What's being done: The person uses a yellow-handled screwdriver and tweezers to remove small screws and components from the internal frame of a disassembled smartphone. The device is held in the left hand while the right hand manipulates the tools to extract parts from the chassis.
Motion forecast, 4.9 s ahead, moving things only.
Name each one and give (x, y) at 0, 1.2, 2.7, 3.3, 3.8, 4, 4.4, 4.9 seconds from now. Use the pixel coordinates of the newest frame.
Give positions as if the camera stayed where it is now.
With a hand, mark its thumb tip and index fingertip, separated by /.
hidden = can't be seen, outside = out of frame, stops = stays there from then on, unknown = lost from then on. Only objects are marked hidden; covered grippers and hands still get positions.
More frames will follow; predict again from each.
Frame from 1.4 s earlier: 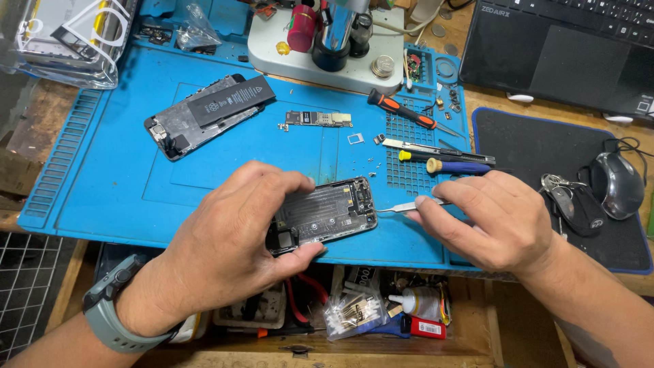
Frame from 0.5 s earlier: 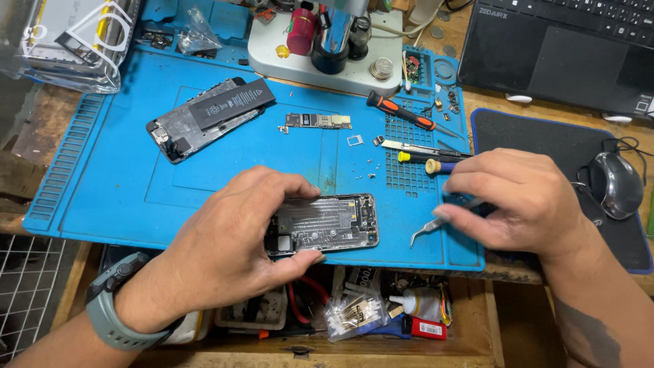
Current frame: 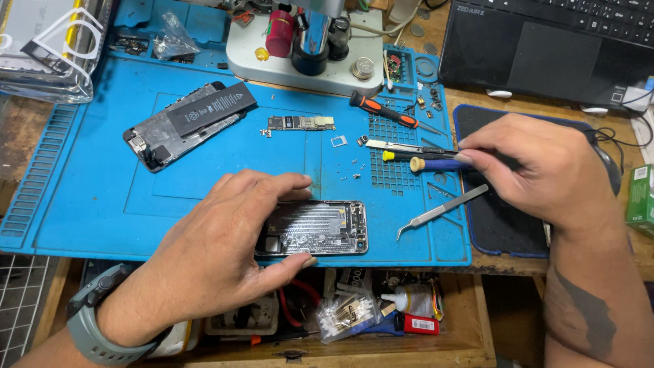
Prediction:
black screwdriver with yellow cap: (419, 156) (408, 161) (392, 191) (385, 194) (376, 195) (382, 185) stops
silver and black utility knife: (420, 149) (383, 148) (412, 155) stops
left hand: (306, 261)/(305, 178) (306, 261)/(306, 170) (287, 262)/(287, 206) stops
right hand: (461, 154)/(468, 144) (398, 174)/(398, 158) (384, 209)/(405, 168) (368, 211)/(387, 173) (380, 191)/(386, 160) (384, 192)/(386, 158) (371, 218)/(380, 176) (382, 205)/(389, 167)

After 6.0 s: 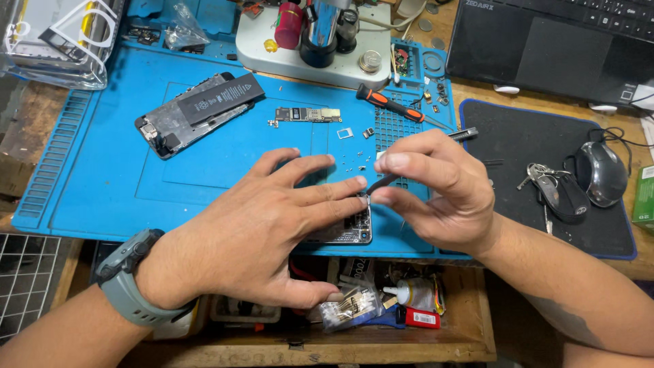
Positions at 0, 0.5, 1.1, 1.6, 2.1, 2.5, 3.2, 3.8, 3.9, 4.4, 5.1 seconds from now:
black screwdriver with yellow cap: (386, 181) (387, 180) (392, 167) (407, 146) (410, 134) (408, 139) (411, 141) (457, 123) (431, 157) (391, 176) (379, 183)
left hand: (327, 294)/(363, 201) (333, 295)/(369, 198) (331, 294)/(368, 196) (343, 279)/(332, 174) (337, 273)/(323, 180) (338, 274)/(321, 185) (338, 275)/(320, 185) (333, 260)/(322, 185) (328, 253)/(325, 185) (326, 251)/(324, 188) (326, 252)/(323, 193)
right hand: (376, 194)/(389, 157) (374, 197)/(389, 153) (389, 186)/(407, 129) (403, 160)/(413, 129) (406, 138)/(417, 119) (405, 145)/(416, 128) (408, 145)/(420, 130) (447, 127)/(450, 114) (417, 152)/(407, 140) (381, 207)/(368, 166) (381, 263)/(346, 163)

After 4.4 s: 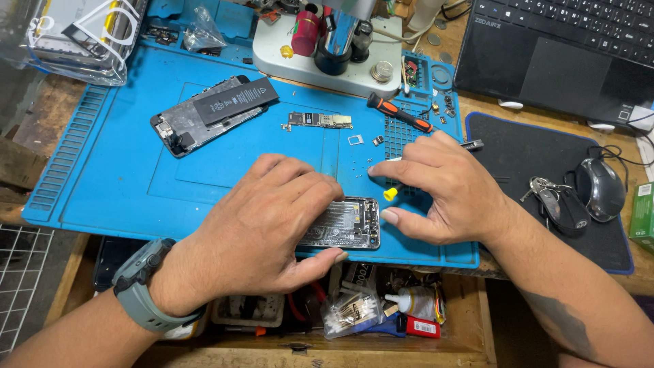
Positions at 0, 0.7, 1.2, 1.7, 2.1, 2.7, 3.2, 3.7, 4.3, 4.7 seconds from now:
black screwdriver with yellow cap: (401, 186) (389, 193) (422, 171) (441, 168) (417, 178) (414, 178) (409, 189) (404, 182) (407, 180) (404, 185)
right hand: (389, 216)/(378, 175) (389, 271)/(356, 172) (403, 183)/(398, 148) (427, 180)/(440, 146) (409, 193)/(430, 146) (405, 192)/(426, 148) (389, 215)/(415, 172) (395, 195)/(408, 161) (397, 192)/(410, 161) (390, 205)/(405, 166)

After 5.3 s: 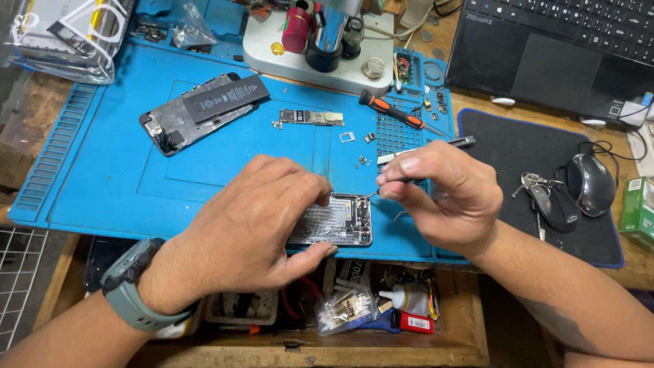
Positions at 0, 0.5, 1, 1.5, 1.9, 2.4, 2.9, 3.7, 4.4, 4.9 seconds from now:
black screwdriver with yellow cap: (403, 181) (400, 178) (396, 180) (396, 172) (395, 170) (396, 178) (395, 183) (397, 176) (400, 181) (398, 181)
right hand: (389, 182)/(400, 163) (383, 184)/(399, 163) (383, 195)/(400, 156) (396, 173)/(406, 134) (397, 181)/(406, 135) (384, 190)/(406, 140) (383, 199)/(404, 153) (396, 186)/(417, 134) (394, 190)/(415, 151) (388, 196)/(415, 149)

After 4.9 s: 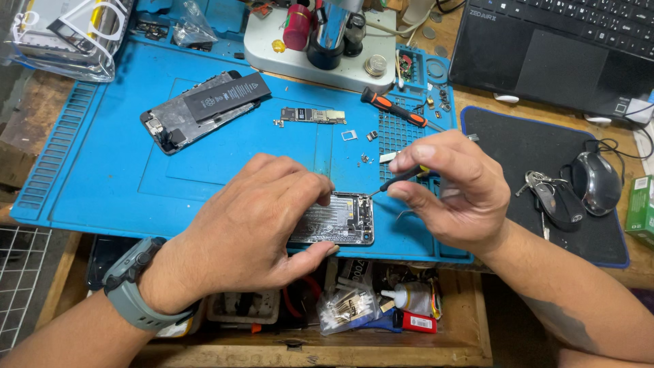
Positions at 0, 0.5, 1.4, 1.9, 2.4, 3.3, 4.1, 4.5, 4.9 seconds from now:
curved metal tweezers: (408, 212) (408, 212) (408, 212) (408, 212) (408, 212) (408, 212) (444, 178) (415, 177) (411, 179)
black screwdriver with yellow cap: (402, 179) (400, 180) (400, 178) (422, 158) (424, 135) (425, 152) (422, 158) stops
right hand: (391, 194)/(419, 146) (394, 193)/(417, 150) (391, 199)/(414, 147) (412, 177)/(452, 115) (414, 145)/(427, 119) (430, 156)/(417, 141) (428, 196)/(424, 172) (404, 193)/(401, 177) (403, 193)/(398, 182)

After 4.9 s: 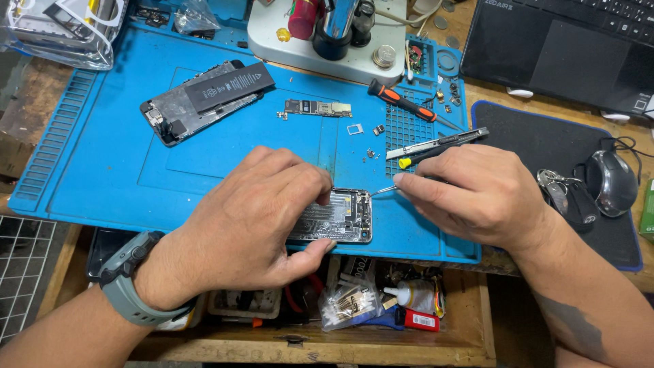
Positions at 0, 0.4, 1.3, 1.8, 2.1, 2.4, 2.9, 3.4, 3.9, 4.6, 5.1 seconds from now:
curved metal tweezers: (417, 179) (430, 176) (429, 176) (423, 169) (450, 152) (564, 101) (548, 100) (440, 143) (421, 175) (427, 186) (470, 146)
right hand: (407, 192)/(403, 180) (419, 192)/(400, 183) (412, 193)/(400, 185) (412, 184)/(416, 172) (456, 159)/(463, 143) (552, 102)/(565, 87) (527, 103)/(543, 87) (433, 151)/(429, 134) (411, 186)/(413, 174) (404, 203)/(401, 190) (482, 139)/(464, 119)

